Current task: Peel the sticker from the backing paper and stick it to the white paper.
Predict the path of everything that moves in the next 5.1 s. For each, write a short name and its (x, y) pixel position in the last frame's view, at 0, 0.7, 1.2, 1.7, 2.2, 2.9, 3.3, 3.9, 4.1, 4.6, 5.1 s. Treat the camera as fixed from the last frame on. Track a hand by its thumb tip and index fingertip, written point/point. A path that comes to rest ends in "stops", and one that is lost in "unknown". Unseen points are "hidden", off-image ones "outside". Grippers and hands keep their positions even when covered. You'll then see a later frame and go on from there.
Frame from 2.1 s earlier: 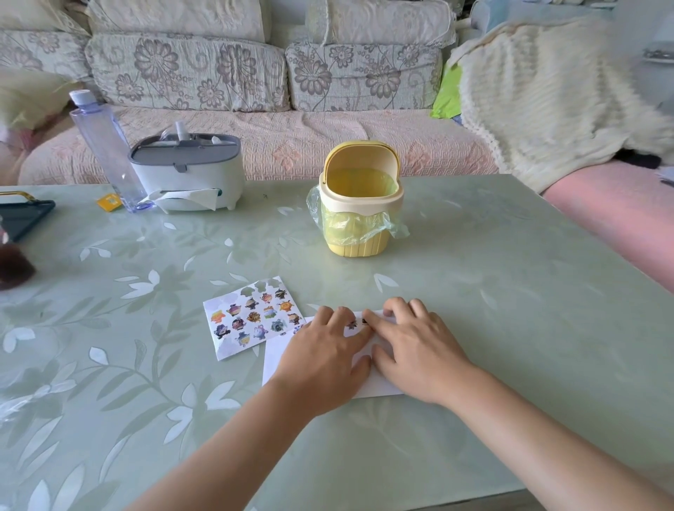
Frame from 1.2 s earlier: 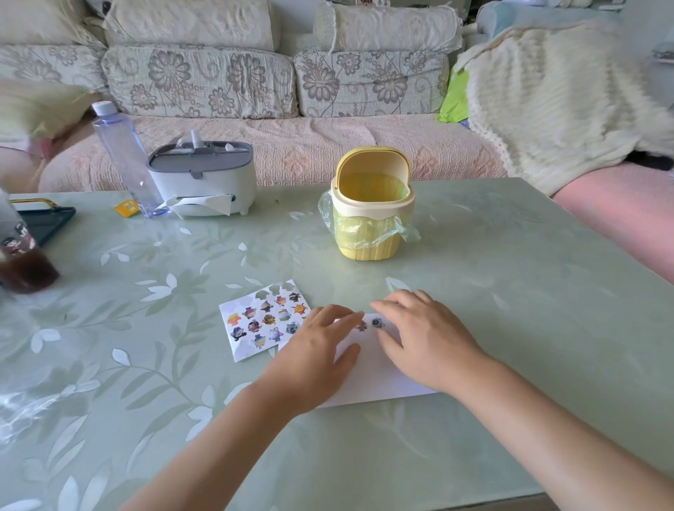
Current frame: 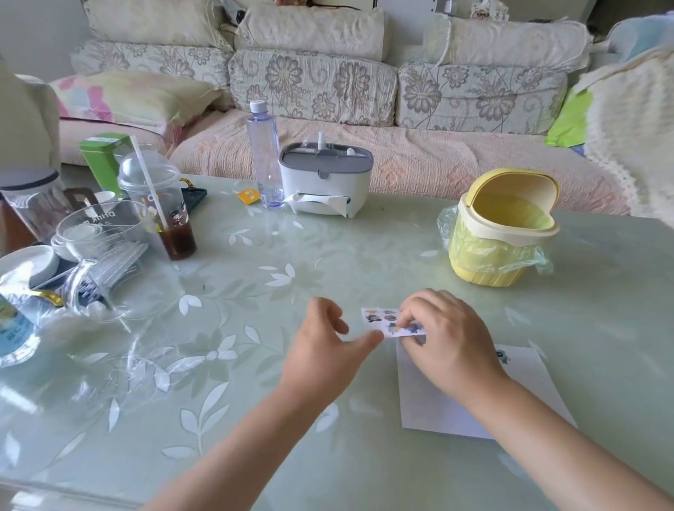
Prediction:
sticker sheet: (390, 322) (386, 307) (390, 307) (392, 309) (387, 299) (392, 297) (392, 291) (374, 283) (376, 277) (409, 304) (421, 331)
left hand: (379, 330)/(343, 316) (385, 324)/(390, 332) (391, 316)/(396, 330) (400, 315)/(403, 325) (398, 313)/(404, 324) (396, 309)/(405, 321) (398, 305)/(412, 316) (399, 304)/(409, 307) (396, 306)/(406, 309) (399, 313)/(402, 322) (411, 314)/(421, 318)
right hand: (410, 334)/(408, 328) (405, 323)/(399, 320) (401, 318)/(399, 319) (412, 317)/(406, 327) (412, 316)/(412, 325) (413, 307)/(409, 310) (416, 308)/(415, 314) (417, 300)/(409, 305) (416, 301)/(413, 309) (424, 293)/(414, 269) (427, 292)/(445, 254)

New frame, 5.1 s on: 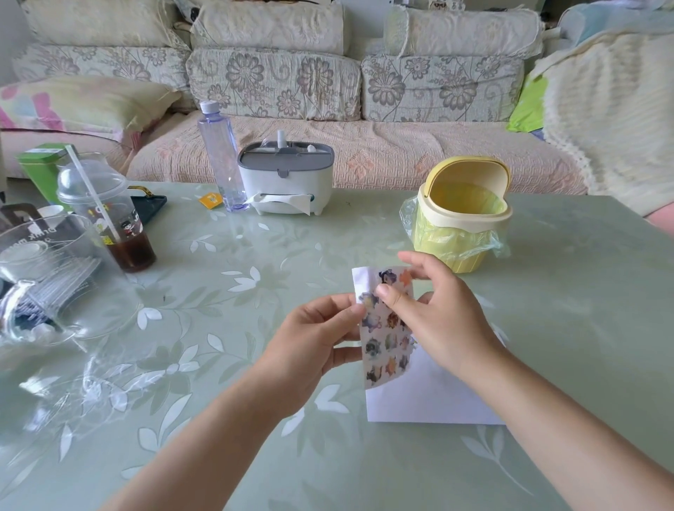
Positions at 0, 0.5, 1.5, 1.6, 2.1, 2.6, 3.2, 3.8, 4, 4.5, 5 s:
sticker sheet: (384, 325) (375, 338) (378, 328) (377, 327) (352, 283) (354, 295) (354, 285) (351, 283) (364, 286) (358, 315) (340, 316)
left hand: (365, 310)/(377, 312) (361, 304)/(375, 309) (356, 308)/(362, 315) (356, 304)/(364, 313) (353, 299)/(368, 308) (353, 313)/(364, 310) (345, 302)/(345, 301) (354, 306)/(339, 299) (363, 319)/(362, 272) (362, 339)/(365, 309) (339, 351)/(335, 306)
right hand: (382, 286)/(399, 246) (374, 297)/(362, 297) (370, 292)/(367, 303) (369, 292)/(366, 304) (358, 300)/(364, 301) (372, 287)/(369, 297) (370, 292)/(363, 292) (374, 295)/(372, 302) (379, 299)/(377, 305) (381, 320)/(366, 319) (342, 346)/(345, 325)

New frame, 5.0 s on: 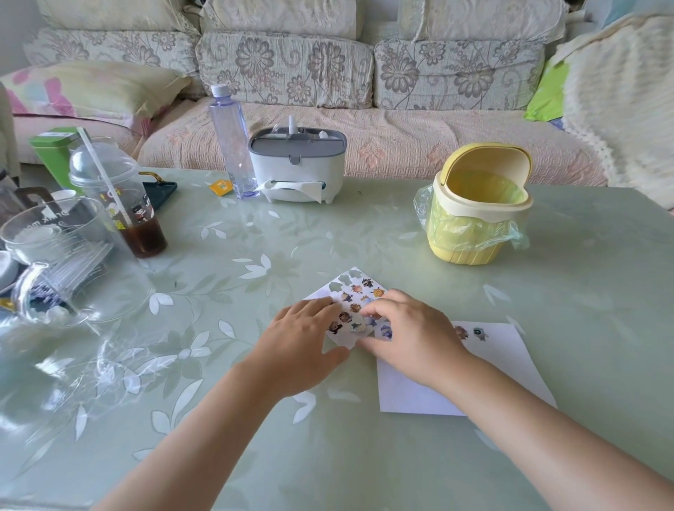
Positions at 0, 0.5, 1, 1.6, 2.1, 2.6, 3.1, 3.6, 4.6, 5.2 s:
sticker sheet: (353, 306) (343, 313) (349, 316) (355, 302) (374, 308) (384, 292) (385, 313) (377, 321) (361, 347) (361, 347)
small cartoon sticker: hidden hidden hidden hidden hidden hidden hidden hidden (394, 287) (449, 290)
left hand: (351, 341)/(348, 295) (348, 320)/(347, 284) (350, 323)/(349, 312) (352, 314)/(353, 287) (361, 288)/(364, 259) (373, 282)/(374, 285) (373, 281)/(381, 293) (362, 270)/(362, 299) (384, 285)/(390, 293) (442, 292)/(442, 307)
right hand: (354, 335)/(357, 314) (360, 303)/(355, 306) (369, 304)/(360, 308) (371, 312)/(365, 289) (388, 290)/(384, 273) (393, 282)/(389, 264) (390, 281)/(387, 280) (382, 285)/(379, 283) (430, 308)/(387, 292) (453, 287)/(452, 296)

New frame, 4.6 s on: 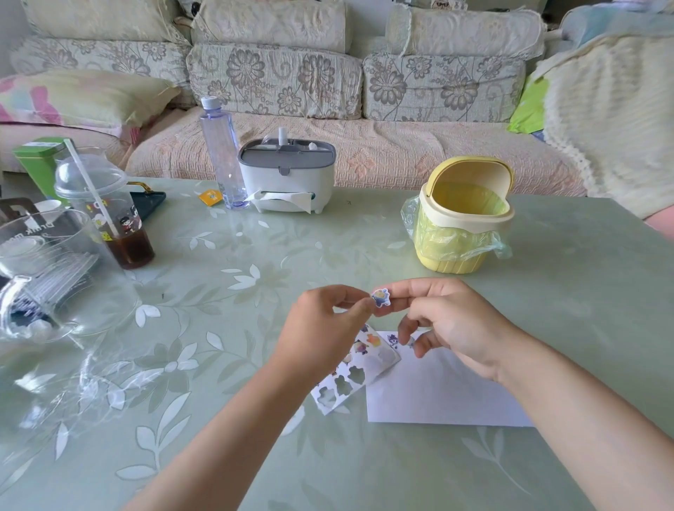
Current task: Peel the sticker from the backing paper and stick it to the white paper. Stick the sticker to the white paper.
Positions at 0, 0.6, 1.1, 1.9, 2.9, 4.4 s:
small cartoon sticker: (381, 298) (443, 300) (499, 332) (492, 342) hidden hidden
left hand: (371, 296)/(377, 304) (428, 302)/(428, 317) (471, 356)/(464, 334) (476, 368)/(468, 338) (485, 373)/(477, 360) (492, 370)/(478, 353)
right hand: (416, 318)/(374, 302) (438, 298)/(437, 306) (492, 329)/(501, 343) (482, 335)/(497, 350) (506, 363)/(488, 348) (509, 377)/(491, 354)

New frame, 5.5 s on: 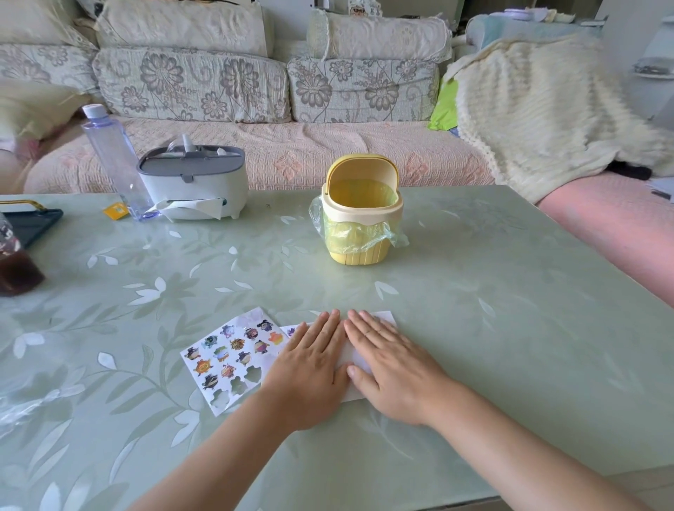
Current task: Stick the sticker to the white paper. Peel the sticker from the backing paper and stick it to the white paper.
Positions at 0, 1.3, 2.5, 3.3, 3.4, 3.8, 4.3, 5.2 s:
sticker sheet: (234, 357) (240, 354) (237, 321) (242, 332) (242, 332) (235, 324) (242, 328) (245, 331)
left hand: (353, 361)/(346, 311) (222, 387)/(226, 337) (214, 324)/(227, 331) (218, 319)/(223, 326) (217, 320)/(224, 327) (206, 312)/(222, 325) (214, 317)/(223, 326) (212, 321)/(224, 332)
right hand: (352, 364)/(348, 314) (235, 394)/(224, 332) (226, 330)/(221, 318) (227, 315)/(220, 320) (228, 312)/(222, 318) (226, 322)/(217, 314) (227, 314)/(219, 321) (222, 318)/(218, 321)

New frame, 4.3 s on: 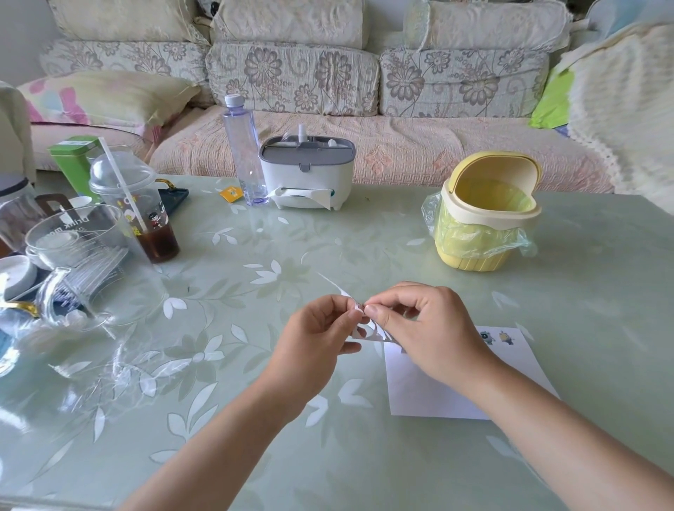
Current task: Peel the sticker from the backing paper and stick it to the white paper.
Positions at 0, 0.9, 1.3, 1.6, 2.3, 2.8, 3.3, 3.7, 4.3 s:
sticker sheet: (368, 321) (371, 325) (373, 327) (366, 326) (361, 316) (357, 265) (345, 259) (352, 259) (350, 266)
left hand: (356, 308)/(363, 318) (353, 313)/(365, 325) (352, 314)/(364, 328) (350, 314)/(362, 326) (351, 314)/(357, 322) (346, 298)/(360, 308) (358, 293)/(367, 303) (362, 295)/(371, 307) (363, 300)/(375, 305)
right hand: (369, 307)/(363, 313) (365, 311)/(363, 314) (365, 309)/(364, 315) (362, 305)/(358, 316) (364, 307)/(360, 309) (373, 299)/(369, 293) (371, 288)/(367, 292) (379, 286)/(373, 298) (377, 290)/(372, 299)

